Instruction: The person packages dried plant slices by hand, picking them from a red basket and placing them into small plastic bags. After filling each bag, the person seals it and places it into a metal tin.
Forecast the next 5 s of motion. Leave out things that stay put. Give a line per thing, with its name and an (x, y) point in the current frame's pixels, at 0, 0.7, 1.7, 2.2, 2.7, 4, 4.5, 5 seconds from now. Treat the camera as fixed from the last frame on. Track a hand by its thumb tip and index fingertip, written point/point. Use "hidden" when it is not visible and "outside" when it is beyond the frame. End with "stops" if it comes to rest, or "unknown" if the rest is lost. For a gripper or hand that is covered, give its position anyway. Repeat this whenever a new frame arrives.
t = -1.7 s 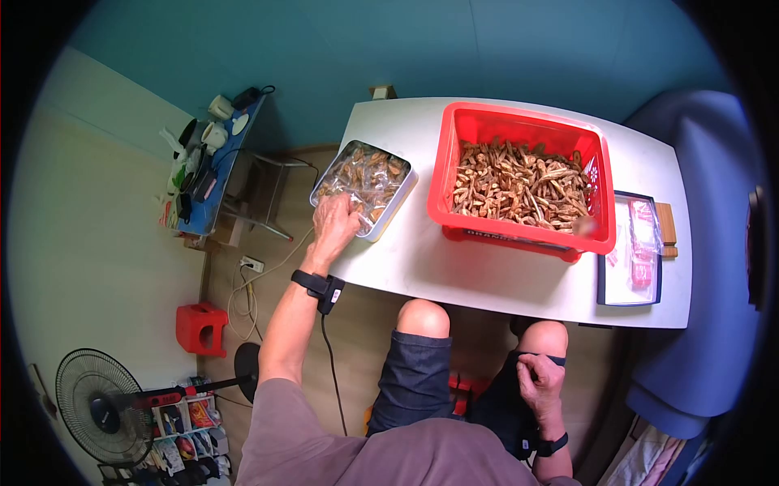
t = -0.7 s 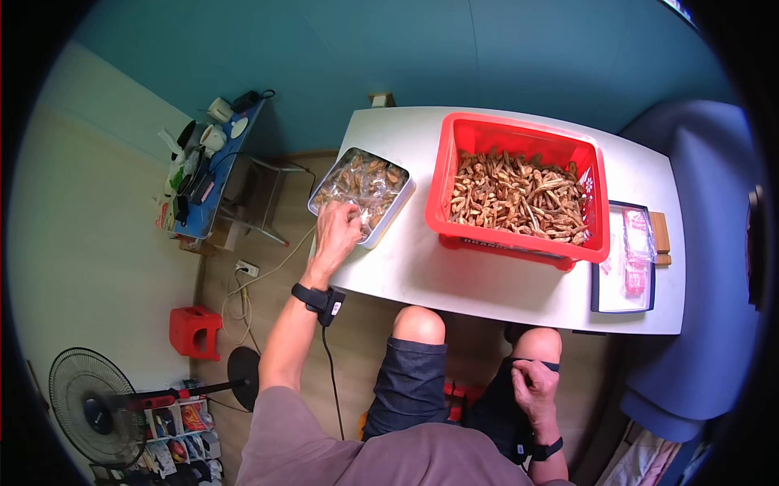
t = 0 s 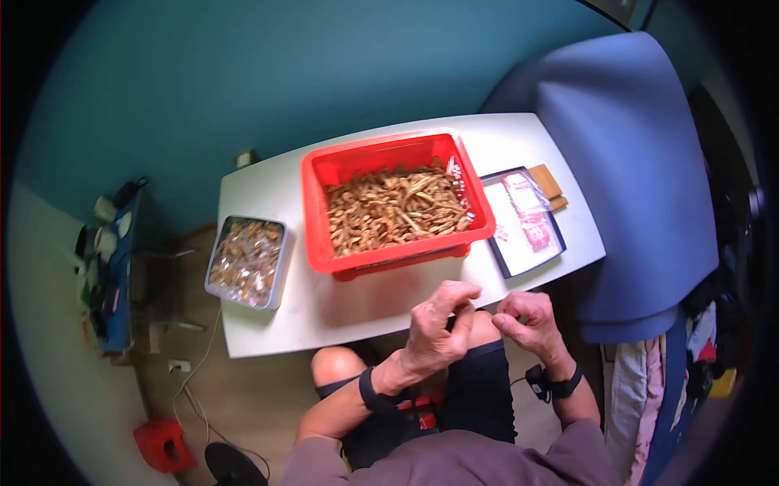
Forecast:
left hand: (469, 307)/(476, 292) (465, 290)/(471, 273) (464, 290)/(469, 271) (464, 290)/(470, 269) stops
right hand: (491, 320)/(506, 322) (503, 223)/(504, 214) (507, 216)/(508, 218) (498, 221)/(501, 221) (506, 218)/(505, 221) (506, 224)/(505, 227) (495, 229)/(502, 228) (505, 225)/(502, 227)

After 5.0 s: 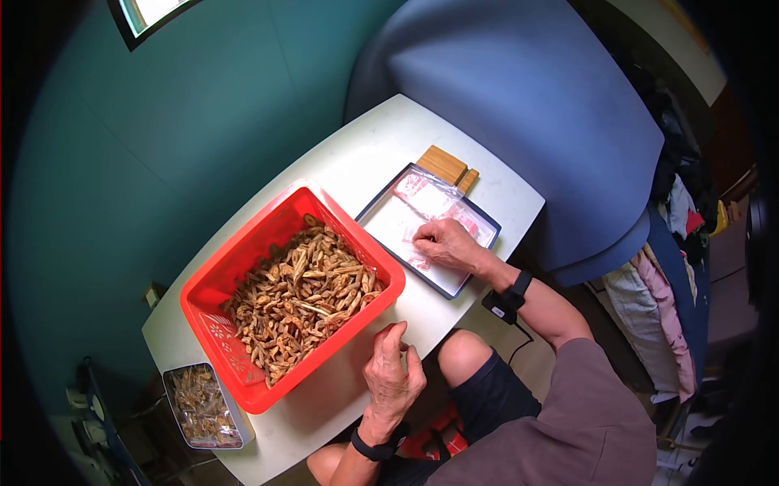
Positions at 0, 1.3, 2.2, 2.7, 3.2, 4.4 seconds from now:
small clear plastic zip bag: (420, 255) (469, 253) outside outside outside outside
left hand: (407, 348)/(402, 323) (425, 369)/(413, 347) outside outside outside (473, 485)/outside
right hand: (418, 244)/(417, 246) (476, 229)/(476, 236) outside outside outside outside/(475, 485)

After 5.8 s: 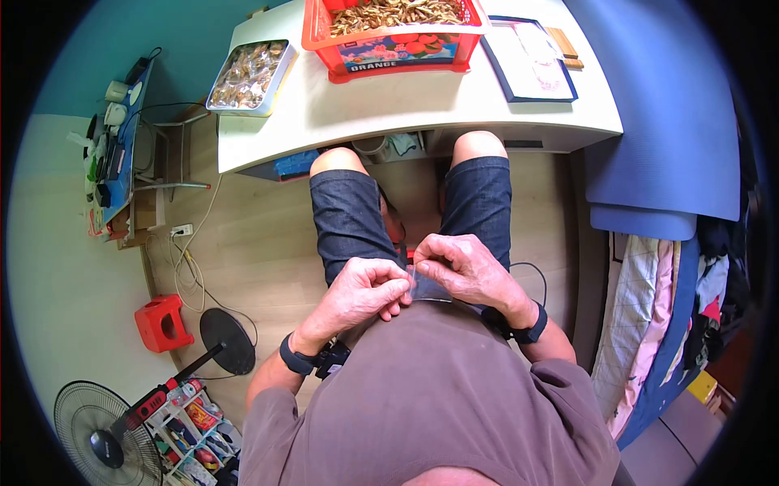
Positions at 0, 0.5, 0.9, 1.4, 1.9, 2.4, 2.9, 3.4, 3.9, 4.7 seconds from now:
small clear plastic zip bag: (411, 278) (406, 272) (404, 259) (402, 250) (400, 251) (406, 253) (407, 260) (410, 281) (407, 293) (410, 291)
left hand: (407, 283)/(412, 287) (404, 280)/(397, 289) (407, 279)/(396, 282) (411, 273)/(401, 275) (403, 266)/(402, 268) (390, 266)/(387, 271) (406, 282)/(402, 228) (415, 295)/(411, 271) (418, 313)/(403, 292) (430, 328)/(421, 296)
right hand: (420, 266)/(424, 261) (421, 259)/(426, 243) (408, 280)/(412, 269) (408, 265)/(405, 265) (411, 258)/(411, 258) (421, 259)/(427, 259) (422, 260)/(427, 261) (422, 280)/(431, 279) (428, 302)/(414, 298) (417, 311)/(407, 302)

